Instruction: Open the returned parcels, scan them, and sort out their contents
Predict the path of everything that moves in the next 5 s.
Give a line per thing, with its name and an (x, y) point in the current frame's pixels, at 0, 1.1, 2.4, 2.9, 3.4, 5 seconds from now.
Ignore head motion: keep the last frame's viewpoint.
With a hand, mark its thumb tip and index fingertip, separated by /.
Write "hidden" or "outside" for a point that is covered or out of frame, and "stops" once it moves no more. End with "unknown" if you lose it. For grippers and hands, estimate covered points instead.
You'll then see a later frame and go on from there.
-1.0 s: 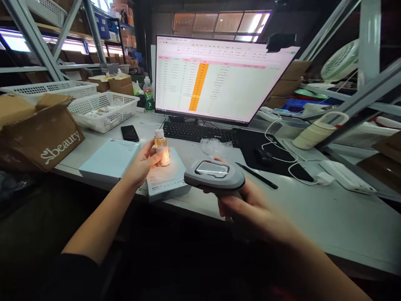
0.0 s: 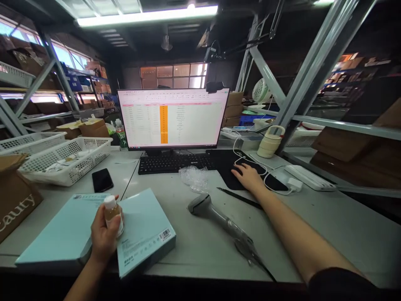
left hand: (119, 211)/(115, 198) (125, 215)/(118, 209) (124, 215)/(117, 205) (125, 215)/(119, 203) (123, 215)/(118, 202) (78, 143)/(76, 149)
right hand: (233, 168)/(235, 165) (235, 172)/(235, 167) (235, 172)/(235, 167) (234, 173)/(238, 167) (231, 172)/(231, 167) (223, 174)/(221, 169)

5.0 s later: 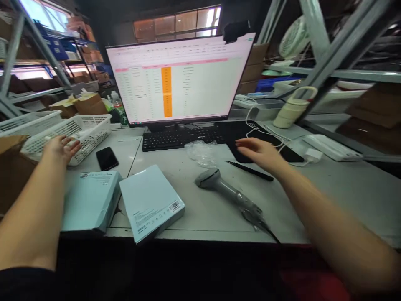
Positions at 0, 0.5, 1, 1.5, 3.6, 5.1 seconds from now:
clear bubble wrap: (202, 154) (177, 140) outside hidden hidden hidden
light blue product box: (90, 201) (90, 201) (90, 201) (90, 201) (22, 264) (53, 246)
light blue product box with barcode: (151, 201) (151, 201) (151, 201) (151, 201) (167, 212) hidden
left hand: (73, 122)/(73, 128) (147, 174)/(139, 137) outside outside (48, 294)/(21, 274) (46, 276)/(67, 251)
right hand: (235, 148)/(233, 142) (185, 141)/(188, 144) unknown

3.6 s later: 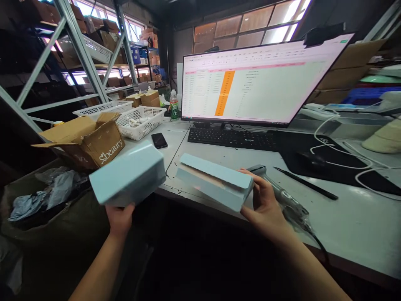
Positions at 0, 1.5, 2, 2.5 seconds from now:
light blue product box: (128, 176) (138, 176) (157, 177) hidden
left hand: (135, 197)/(122, 184) (131, 190)/(139, 184) (140, 196)/(153, 189) unknown

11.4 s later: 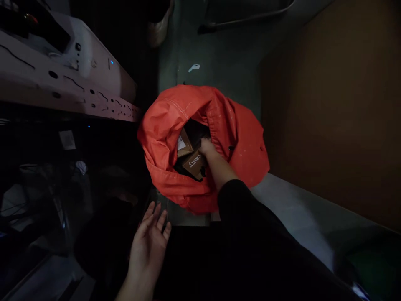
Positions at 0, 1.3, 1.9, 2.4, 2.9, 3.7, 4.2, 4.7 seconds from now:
cardboard parcel with yellow tape: (184, 143) (184, 143) (184, 143) (184, 143) (181, 142) (163, 144) (209, 131) hidden
left hand: (154, 215)/(153, 203) outside outside outside/(154, 293) (151, 213)/(150, 202) (164, 211)/(166, 204) (145, 249)/(150, 220) (167, 294)/(178, 280)

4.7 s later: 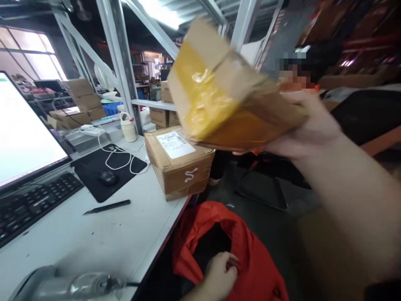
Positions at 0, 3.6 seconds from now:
red fabric sack: (226, 251) (237, 245)
left hand: (233, 274)/(240, 264) (205, 269)/(209, 267)
right hand: (272, 97)/(238, 108) (238, 252)/(239, 253)

